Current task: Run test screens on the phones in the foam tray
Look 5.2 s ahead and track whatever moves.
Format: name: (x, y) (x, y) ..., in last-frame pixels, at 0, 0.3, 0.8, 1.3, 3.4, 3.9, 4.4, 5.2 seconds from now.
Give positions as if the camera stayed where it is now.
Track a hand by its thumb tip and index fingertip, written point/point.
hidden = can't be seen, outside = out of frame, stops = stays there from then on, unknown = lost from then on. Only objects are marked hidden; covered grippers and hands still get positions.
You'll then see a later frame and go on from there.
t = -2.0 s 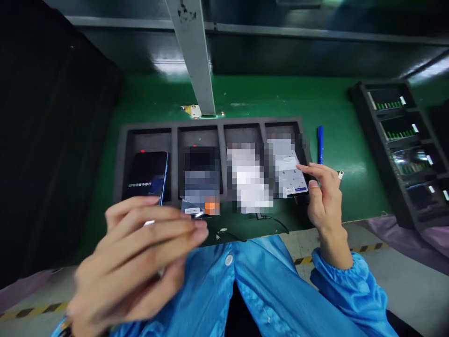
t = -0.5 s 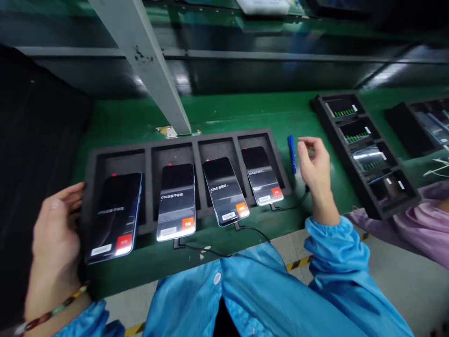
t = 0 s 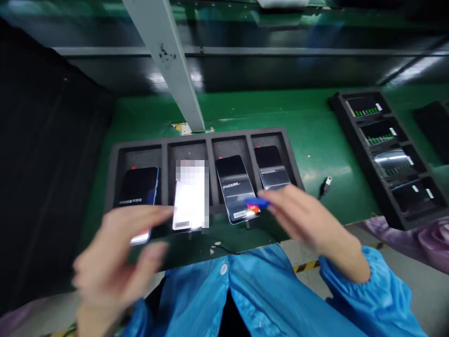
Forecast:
blue marker pen: (267, 204) (243, 243) (314, 172) (314, 153) hidden (256, 257) (265, 237) (260, 230)
blue pen cap: (254, 202) (234, 243) (301, 159) (309, 139) (56, 234) (100, 216) (111, 215) (117, 213)
left hand: (192, 250)/(195, 223) (242, 247)/(236, 240) (184, 242)/(192, 229) (186, 233)/(193, 215) (62, 232)/(81, 238) (101, 217)/(117, 226) (110, 217)/(125, 224) (118, 217)/(128, 225)
right hand: (275, 203)/(262, 192) (250, 245)/(233, 232) (306, 173)/(303, 163) (307, 152)/(307, 150) unknown

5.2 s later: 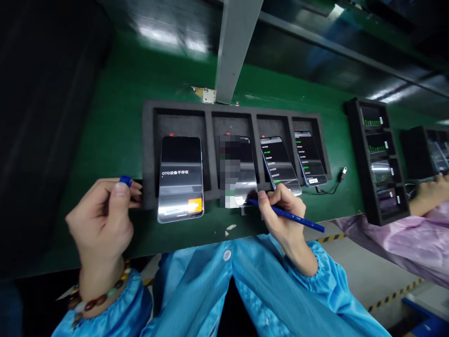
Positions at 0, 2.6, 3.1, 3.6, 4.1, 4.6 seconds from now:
blue marker pen: (288, 215) (361, 185) (358, 185) (373, 191) (270, 238) (255, 238)
blue pen cap: (125, 181) hidden hidden hidden (166, 202) (171, 203)
right hand: (260, 192)/(274, 211) (331, 168)/(344, 185) (328, 171)/(343, 186) (339, 171)/(349, 189) (236, 225)/(248, 229) (227, 220)/(242, 232)

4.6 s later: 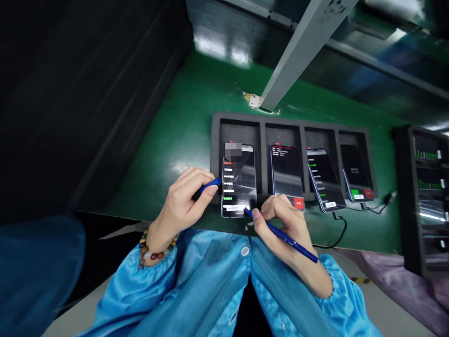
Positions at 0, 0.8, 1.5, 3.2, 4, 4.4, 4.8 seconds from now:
blue marker pen: (283, 236) (293, 233) (307, 236) hidden hidden hidden hidden
blue pen cap: (212, 184) (212, 189) (270, 230) hidden hidden hidden hidden
black USB adapter cable: (289, 224) (289, 224) (289, 224) (289, 224) (274, 218) (269, 225) (225, 217)
left hand: (212, 187)/(216, 190) (217, 192)/(220, 192) (276, 234)/(269, 234) (219, 142)/(213, 122) (225, 120)/(227, 119) (225, 120)/(227, 121) (228, 124)/(230, 127)
right hand: (256, 212)/(271, 227) (265, 212)/(283, 229) (281, 224)/(303, 241) (328, 236)/(327, 232) (272, 214)/(272, 222) (262, 232)/(260, 225) (222, 226)/(227, 229)

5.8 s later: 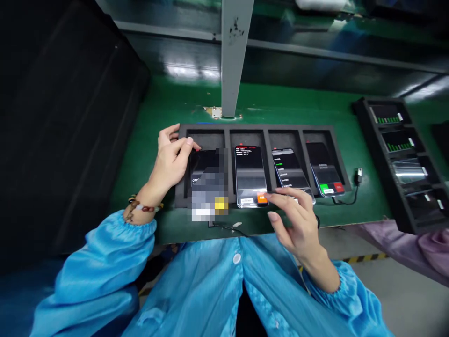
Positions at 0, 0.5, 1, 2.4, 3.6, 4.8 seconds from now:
left hand: (190, 141)/(198, 148) (191, 137)/(196, 146) (192, 133)/(195, 135) (177, 121)/(181, 123) (177, 121)/(181, 124) (185, 204)/(197, 197)
right hand: (269, 213)/(261, 201) (281, 212)/(271, 196) (362, 172)/(351, 164) (341, 182)/(329, 170) (335, 190)/(323, 179) (343, 182)/(343, 167)

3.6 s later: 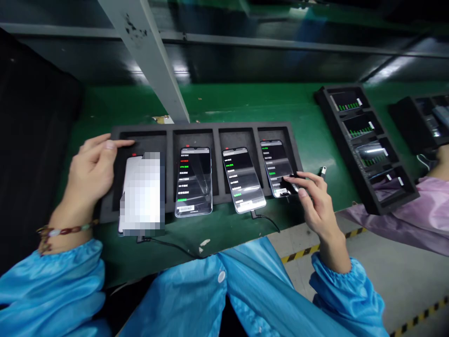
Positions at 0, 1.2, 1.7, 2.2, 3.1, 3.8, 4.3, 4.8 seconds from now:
black USB adapter cable: (270, 221) (270, 221) (270, 221) (270, 221) (270, 221) (256, 227) hidden hidden
black USB adapter cable: (321, 175) (321, 175) (321, 175) (321, 175) (310, 204) (293, 219) hidden hidden
left hand: (114, 142)/(128, 142) (128, 242)/(146, 228) (125, 230)/(142, 206) (102, 222)/(123, 197) (91, 232)/(100, 227) (128, 115)/(144, 131) (124, 146)/(142, 151) (116, 160)/(134, 150)
right hand: (299, 191)/(288, 180) (306, 181)/(307, 163) (305, 166)/(300, 153) (303, 185)/(303, 180) (284, 202)/(287, 208) (247, 219)/(254, 216) unknown

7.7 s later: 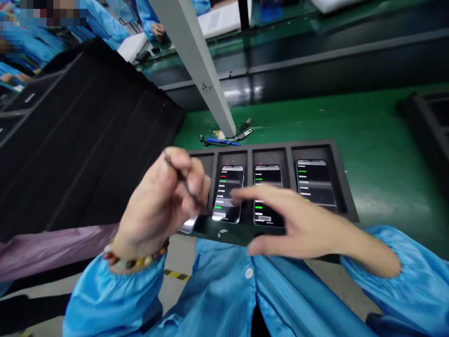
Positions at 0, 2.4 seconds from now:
black USB adapter cable: (181, 178) (232, 139)
right hand: (260, 217)/(250, 203) (339, 194)/(337, 186)

